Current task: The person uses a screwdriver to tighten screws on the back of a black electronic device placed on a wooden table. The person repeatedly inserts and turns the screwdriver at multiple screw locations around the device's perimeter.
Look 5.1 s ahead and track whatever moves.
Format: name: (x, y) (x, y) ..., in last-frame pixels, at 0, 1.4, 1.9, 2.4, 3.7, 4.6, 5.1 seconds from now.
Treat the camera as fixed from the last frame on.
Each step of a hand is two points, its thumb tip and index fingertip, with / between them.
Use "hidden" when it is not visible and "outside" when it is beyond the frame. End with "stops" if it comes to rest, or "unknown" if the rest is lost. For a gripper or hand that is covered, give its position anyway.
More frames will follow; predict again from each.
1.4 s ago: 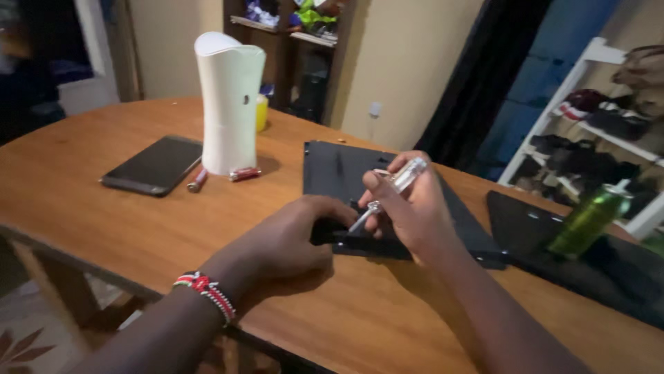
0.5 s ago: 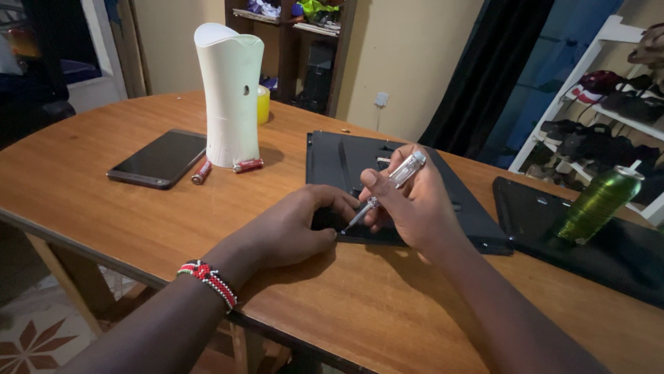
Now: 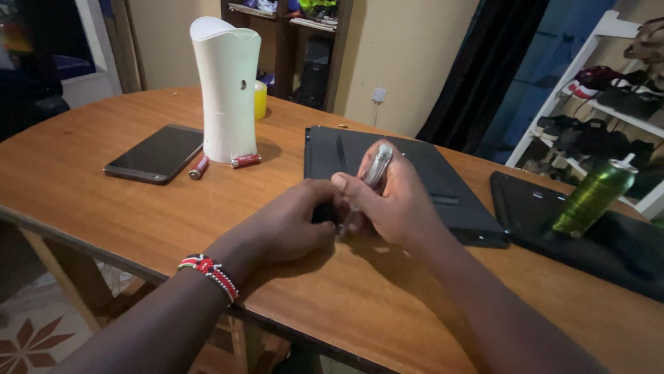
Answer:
clear-handled screwdriver: (367, 183) (364, 175) (356, 169) (346, 174) (344, 162) (360, 169) (355, 162)
left hand: (331, 229)/(353, 216) (347, 206)/(349, 214) (340, 207)/(334, 205) (342, 208)/(339, 210) (344, 185)/(354, 179) (356, 173)/(356, 165) (357, 169)/(370, 168)
right hand: (336, 175)/(361, 176) (341, 170)/(355, 170) (364, 149)/(372, 128) (357, 156)/(343, 127) (353, 131)/(352, 115) (369, 132)/(365, 126) (366, 130)/(365, 115)

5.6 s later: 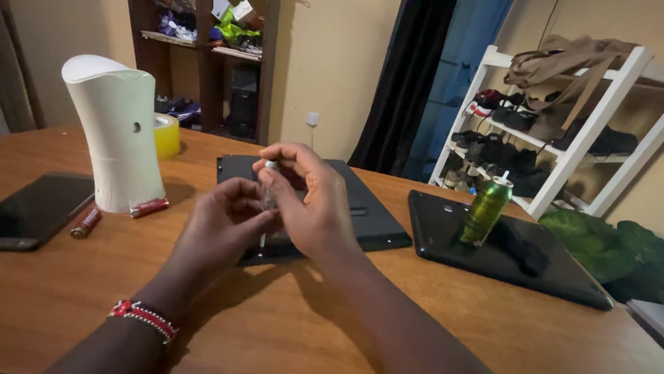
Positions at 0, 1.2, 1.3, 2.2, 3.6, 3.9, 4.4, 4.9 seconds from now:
left hand: (274, 211)/(271, 202) (274, 212)/(268, 200) (274, 212)/(266, 202) (262, 207)/(278, 202) (270, 217)/(277, 219) (271, 226)/(267, 220) (278, 230)/(262, 225) (274, 222)/(273, 218)
right hand: (267, 171)/(265, 156) (259, 179)/(261, 160) (264, 180)/(261, 164) (273, 176)/(257, 157) (277, 176)/(261, 160) (272, 178)/(257, 164) (267, 182)/(257, 163) (261, 182)/(278, 173)

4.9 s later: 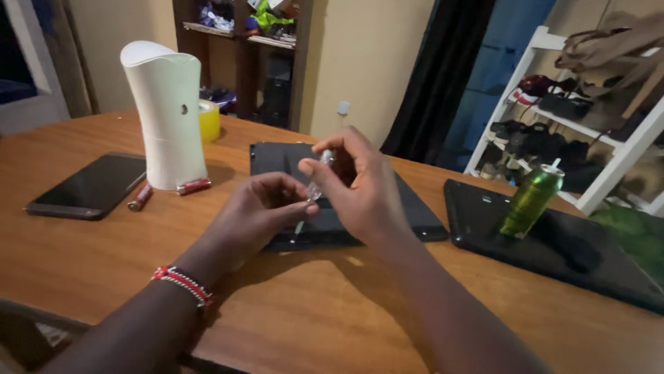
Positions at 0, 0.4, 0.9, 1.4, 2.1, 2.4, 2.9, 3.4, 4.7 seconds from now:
left hand: (314, 204)/(312, 200) (310, 209)/(312, 204) (310, 209)/(307, 204) (309, 211)/(311, 204) (305, 222)/(310, 208) (309, 226)/(312, 212) (311, 226)/(317, 213) (311, 227)/(316, 218) (313, 258)/(318, 225)
right hand: (304, 164)/(320, 155) (309, 166)/(307, 151) (314, 163)/(308, 145) (322, 156)/(316, 139) (319, 171)/(310, 149) (309, 167)/(329, 163) (317, 163)/(318, 155) (318, 170)/(310, 161) (312, 163)/(333, 162)

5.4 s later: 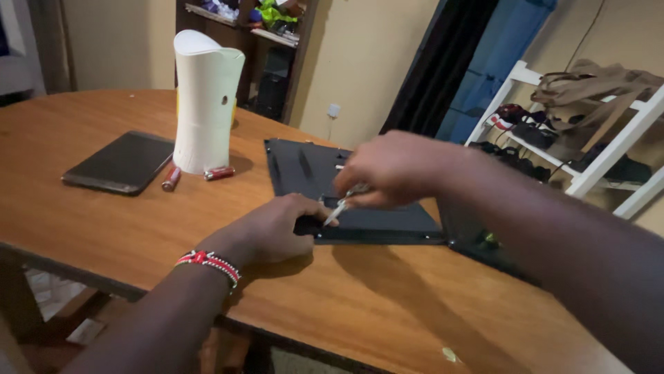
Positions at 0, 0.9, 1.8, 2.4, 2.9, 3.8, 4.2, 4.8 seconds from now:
clear-handled screwdriver: (350, 197) (352, 209) (333, 221) (334, 224) (362, 221) (417, 198) (407, 208) (413, 210)
flat black device with battery compartment: (348, 191) (348, 191) (358, 192) (357, 193) (329, 193) (321, 184) (334, 186) (331, 187)
left hand: (308, 243)/(331, 229) (312, 247)/(337, 223) (316, 242)/(328, 228) (332, 249)/(328, 222) (305, 242)/(303, 211) (373, 249)/(380, 233) (374, 248)/(391, 235) (373, 251)/(387, 237)
right hand: (351, 211)/(346, 202) (357, 210)/(354, 205) (342, 230)/(353, 212) (338, 226)/(350, 222) (369, 226)/(373, 217) (423, 173)/(415, 189) (402, 185)/(410, 197) (410, 185)/(420, 198)

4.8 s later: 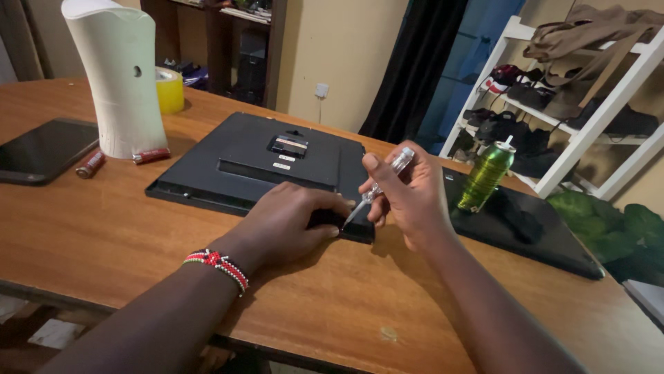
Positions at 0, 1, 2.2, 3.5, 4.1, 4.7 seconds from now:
clear-handled screwdriver: (378, 187) (351, 171) (368, 191) (372, 185) (381, 192) (367, 198)
left hand: (336, 236)/(352, 219) (342, 216)/(337, 213) (359, 226)/(354, 215) (366, 226)/(355, 218) (367, 232)/(358, 222) (361, 232)/(357, 216)
right hand: (372, 158)/(386, 172) (358, 153)/(355, 131) (353, 172)/(371, 171) (362, 196)/(356, 177) (375, 212)/(363, 196) (354, 199)/(352, 182)

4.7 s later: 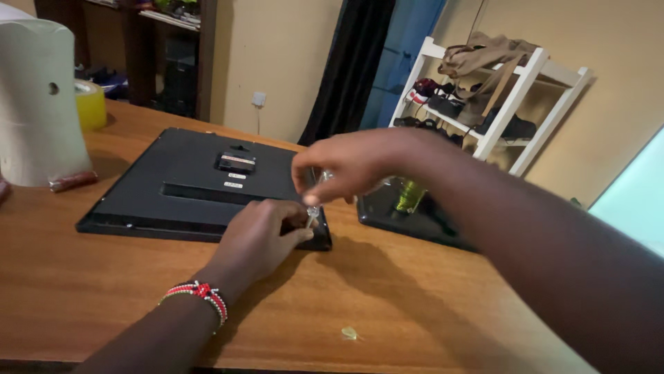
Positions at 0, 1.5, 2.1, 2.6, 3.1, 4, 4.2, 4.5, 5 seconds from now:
clear-handled screwdriver: (316, 204) (321, 186) (322, 191) (323, 188) (325, 195) (324, 188) stops
left hand: (313, 235)/(308, 220) (308, 227)/(301, 219) (314, 226)/(304, 219) (315, 222)/(307, 216) (313, 228)/(308, 220) (313, 226)/(305, 221) (313, 226)/(306, 218) (312, 225)/(304, 217) (317, 226)/(308, 219)
right hand: (306, 205)/(302, 189) (321, 193)/(312, 176) (306, 184)/(300, 166) (312, 160)/(337, 171) (313, 167)/(318, 166) (319, 183)/(325, 168) (319, 175)/(338, 175) (314, 171)/(336, 170) (307, 155)/(333, 179)

